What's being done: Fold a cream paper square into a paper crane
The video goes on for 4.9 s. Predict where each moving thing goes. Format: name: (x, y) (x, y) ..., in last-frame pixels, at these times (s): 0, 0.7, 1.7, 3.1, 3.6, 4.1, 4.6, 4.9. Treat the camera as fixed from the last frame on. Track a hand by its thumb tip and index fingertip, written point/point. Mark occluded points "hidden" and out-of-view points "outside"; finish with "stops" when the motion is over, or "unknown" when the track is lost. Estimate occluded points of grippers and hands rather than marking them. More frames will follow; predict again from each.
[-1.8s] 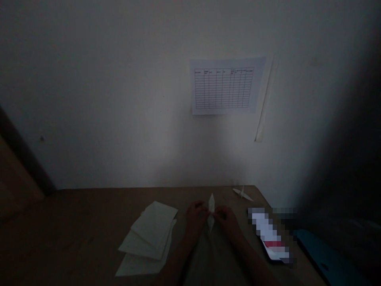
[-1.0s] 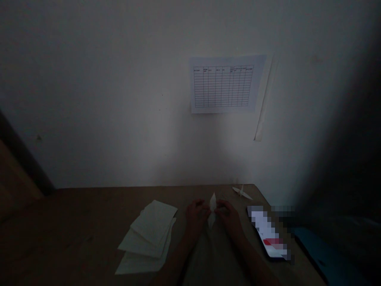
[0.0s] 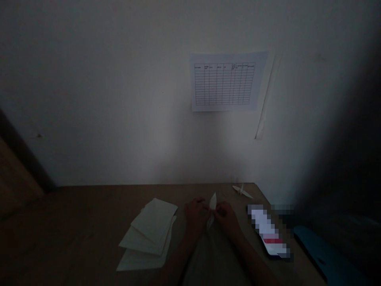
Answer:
partly folded cream paper: (212, 210) (214, 206) (211, 213) (211, 214) (209, 216) (210, 216) stops

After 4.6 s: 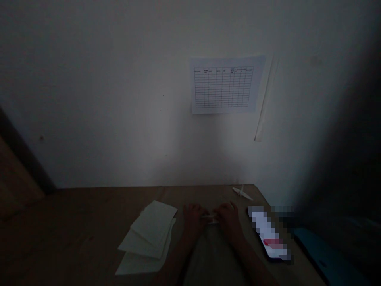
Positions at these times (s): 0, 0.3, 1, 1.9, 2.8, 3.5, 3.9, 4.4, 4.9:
partly folded cream paper: (211, 218) (212, 220) (211, 219) (212, 215) (212, 214) (212, 213) (211, 218) (209, 210) (212, 209)
left hand: (208, 214)/(209, 215) (207, 214)/(209, 216) (208, 215)/(208, 215) (203, 214)/(204, 213) (202, 213)/(203, 213) (199, 211)/(201, 210) (206, 214)/(207, 216) (200, 210)/(203, 211) (206, 212)/(207, 212)
right hand: (218, 216)/(212, 213) (217, 216)/(212, 218) (215, 215)/(215, 217) (223, 211)/(223, 214) (222, 212)/(218, 212) (222, 211)/(221, 214) (218, 214)/(216, 216) (223, 209)/(218, 202) (215, 212)/(211, 209)

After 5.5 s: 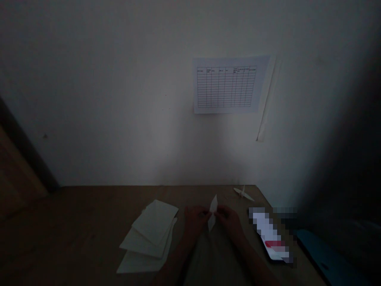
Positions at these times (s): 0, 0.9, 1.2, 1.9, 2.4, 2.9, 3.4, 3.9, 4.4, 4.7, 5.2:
right hand: (216, 212)/(215, 209) (215, 213)/(217, 218) (215, 211)/(215, 216) (218, 209)/(221, 205) (219, 208)/(221, 205) (218, 210)/(219, 212) (217, 211)/(217, 213) (219, 209)/(219, 209) (223, 208)/(221, 210) (222, 207)/(220, 210) (225, 207)/(224, 209)

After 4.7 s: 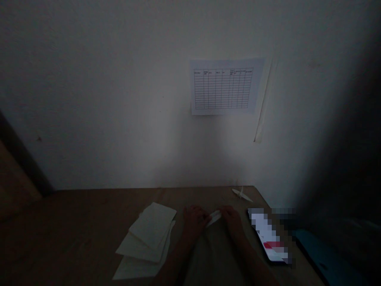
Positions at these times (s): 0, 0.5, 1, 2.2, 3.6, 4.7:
partly folded cream paper: (214, 217) (213, 215) (211, 219) (209, 209) (212, 221) (212, 220)
left hand: (209, 217)/(209, 218) (205, 216)/(207, 215) (206, 215)/(206, 218) (201, 218)/(207, 213) (207, 223)/(211, 218) (206, 217)/(209, 212)
right hand: (221, 209)/(219, 211) (223, 208)/(222, 210) (216, 214)/(215, 216) (215, 217)/(208, 214) (215, 217)/(212, 217) (219, 218)/(212, 217)

